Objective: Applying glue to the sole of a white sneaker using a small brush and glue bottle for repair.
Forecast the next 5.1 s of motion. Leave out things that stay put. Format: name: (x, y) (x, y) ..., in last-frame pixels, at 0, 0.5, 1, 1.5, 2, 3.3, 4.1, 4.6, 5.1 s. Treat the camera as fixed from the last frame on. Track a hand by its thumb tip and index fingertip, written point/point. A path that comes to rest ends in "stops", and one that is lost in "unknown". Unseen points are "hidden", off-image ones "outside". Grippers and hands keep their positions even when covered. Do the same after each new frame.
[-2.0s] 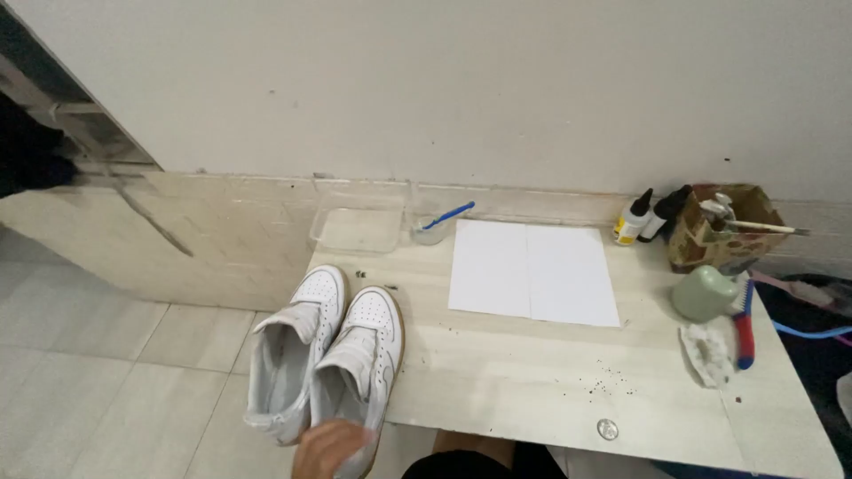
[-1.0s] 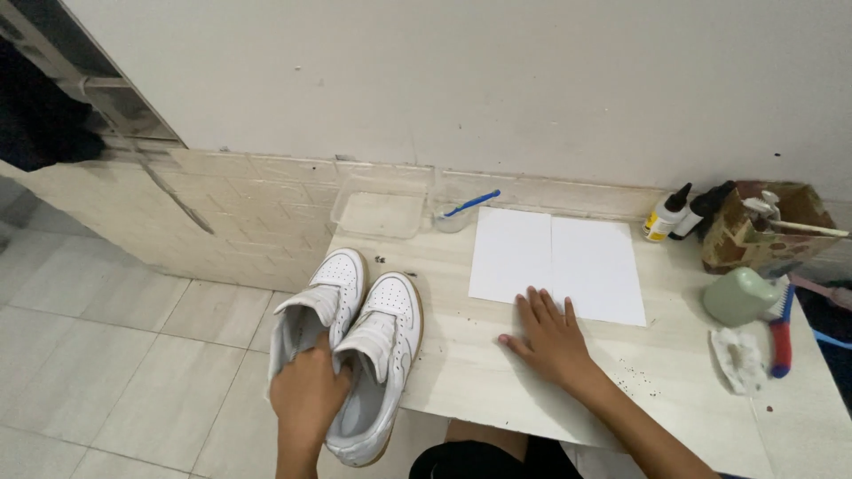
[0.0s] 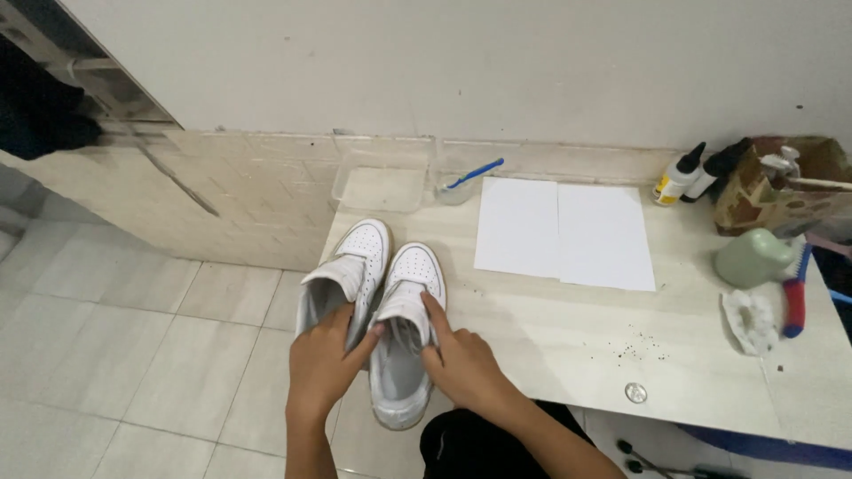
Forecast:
white sneaker with gum sole (right foot): (406, 330) (482, 331) (537, 298) (549, 291) (560, 285) (554, 322) (558, 310) (505, 306) (515, 336)
left hand: (377, 324)/(359, 319) (395, 340)/(377, 313) (503, 305)/(500, 275) unknown
right hand: (429, 347)/(425, 293) (521, 358)/(514, 308) (574, 353)/(607, 294) (645, 319)/(656, 270) (566, 356)/(611, 296) (587, 401)/(585, 332) (570, 385)/(586, 331) (574, 343)/(565, 312) (657, 166)/(680, 160)

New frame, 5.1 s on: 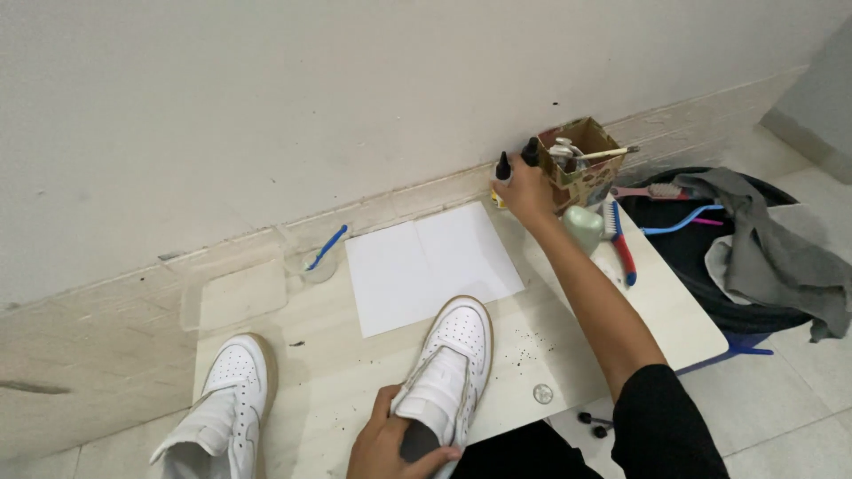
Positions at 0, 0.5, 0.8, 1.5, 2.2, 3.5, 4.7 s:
white sneaker with gum sole (right foot): (446, 379) (438, 387) (441, 392) (441, 392) (441, 392) (441, 392) (428, 358)
glue bottle with yellow label: (502, 184) (501, 189) (474, 235) (503, 313) (553, 310) (577, 321) (549, 348)
small black glue cap: (503, 157) (500, 169) (481, 214) (505, 284) (525, 211) (533, 211) (533, 211)
left hand: (460, 454)/(416, 409) (428, 452)/(410, 428) (413, 335)/(415, 309) (502, 280)/(512, 282) (518, 206)/(523, 202) (397, 437)/(368, 389) (410, 423)/(385, 375)
right hand: (493, 182)/(508, 170) (491, 197)/(510, 169) (467, 247)/(480, 223) (500, 324)/(490, 289) (543, 328)/(550, 273) (567, 343)/(579, 306) (554, 366)/(553, 331)

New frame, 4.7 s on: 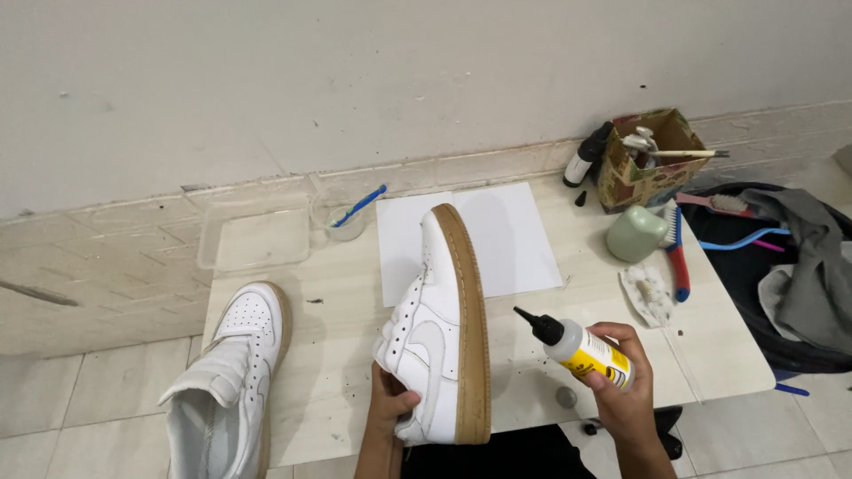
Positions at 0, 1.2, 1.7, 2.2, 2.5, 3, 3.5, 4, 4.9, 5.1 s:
white sneaker with gum sole (right foot): (439, 333) (447, 347) (447, 349) (447, 349) (450, 351) (452, 351) (449, 351) (449, 354) (437, 354) (433, 356)
glue bottle with yellow label: (583, 351) (560, 352) (558, 358) (555, 364) (554, 364) (550, 354) (558, 335) (568, 304) (581, 239) (581, 233)
left hand: (417, 398)/(395, 344) (418, 403)/(408, 352) (418, 403)/(408, 356) (417, 406)/(407, 356) (418, 409)/(404, 355) (416, 404)/(408, 350) (415, 403)/(413, 350) (417, 407)/(412, 356) (408, 410)/(396, 358) (406, 410)/(392, 357)
right hand: (589, 373)/(590, 335) (564, 372)/(561, 336) (557, 379)/(558, 329) (551, 384)/(556, 331) (548, 381)/(551, 330) (544, 371)/(550, 326) (550, 352)/(562, 307) (569, 312)/(581, 279) (562, 254)/(581, 230) (562, 248)/(586, 223)

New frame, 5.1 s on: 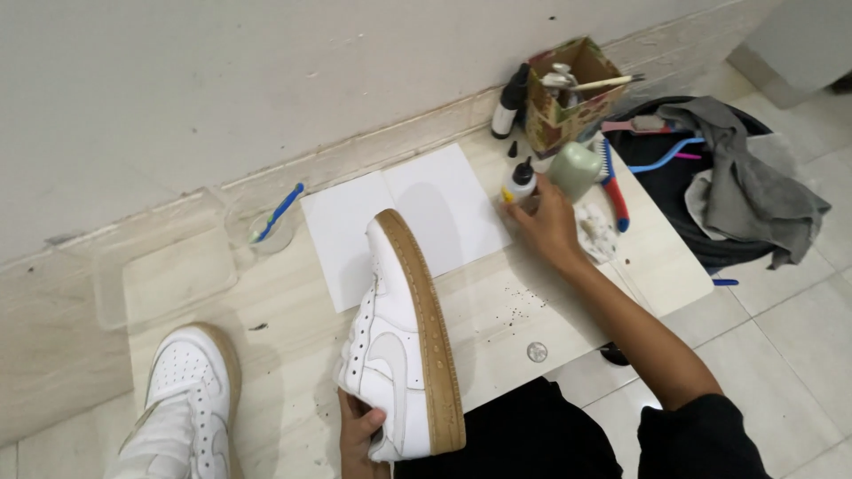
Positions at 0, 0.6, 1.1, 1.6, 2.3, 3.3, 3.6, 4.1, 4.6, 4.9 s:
clear-handled toothbrush: (614, 266) (611, 259) (617, 252) (597, 267) (579, 290) (516, 312) (505, 323) (495, 345) (476, 339) (485, 335)
stained white cotton wad: (596, 232) (596, 232) (597, 232) (576, 249) (572, 248) (565, 248) stops
right hand: (504, 206)/(522, 175) (618, 271)/(628, 272) (636, 272)/(637, 269) (622, 285)/(605, 254) (612, 296)/(593, 257) (553, 334)/(536, 336) (543, 338)/(526, 347) (528, 338)/(516, 335) (516, 325)/(506, 324) (522, 323)/(514, 321)

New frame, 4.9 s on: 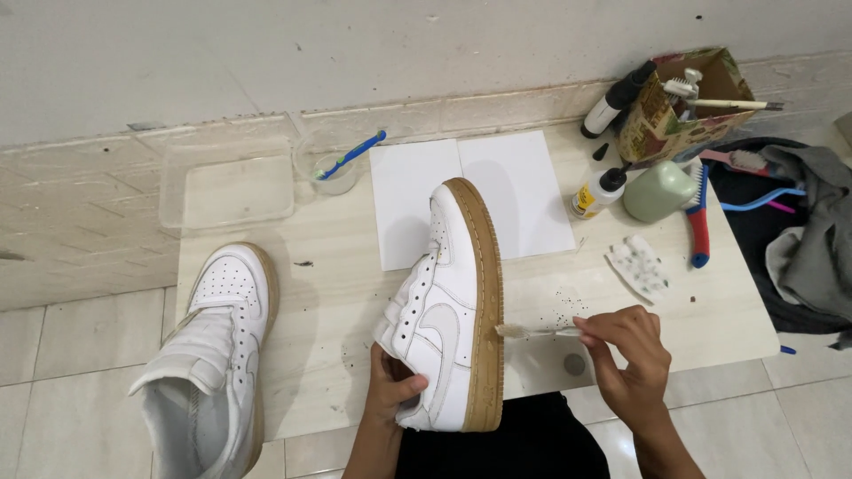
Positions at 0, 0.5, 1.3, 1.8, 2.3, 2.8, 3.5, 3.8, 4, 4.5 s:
clear-handled toothbrush: (546, 333) (542, 331) (535, 349) (543, 307) (543, 306) (542, 325) (541, 310) (534, 330) (540, 330) (533, 332)
left hand: (423, 383)/(395, 330) (426, 381)/(415, 328) (421, 383)/(396, 328) stops
right hand: (584, 331)/(577, 326) (581, 330)/(577, 324) (575, 339)/(569, 332) (581, 306)/(577, 300) (578, 306)/(575, 300) (580, 316)/(576, 310) (578, 310)/(576, 302) (571, 323)/(565, 320) (577, 325)/(575, 317) (571, 320)/(567, 314)

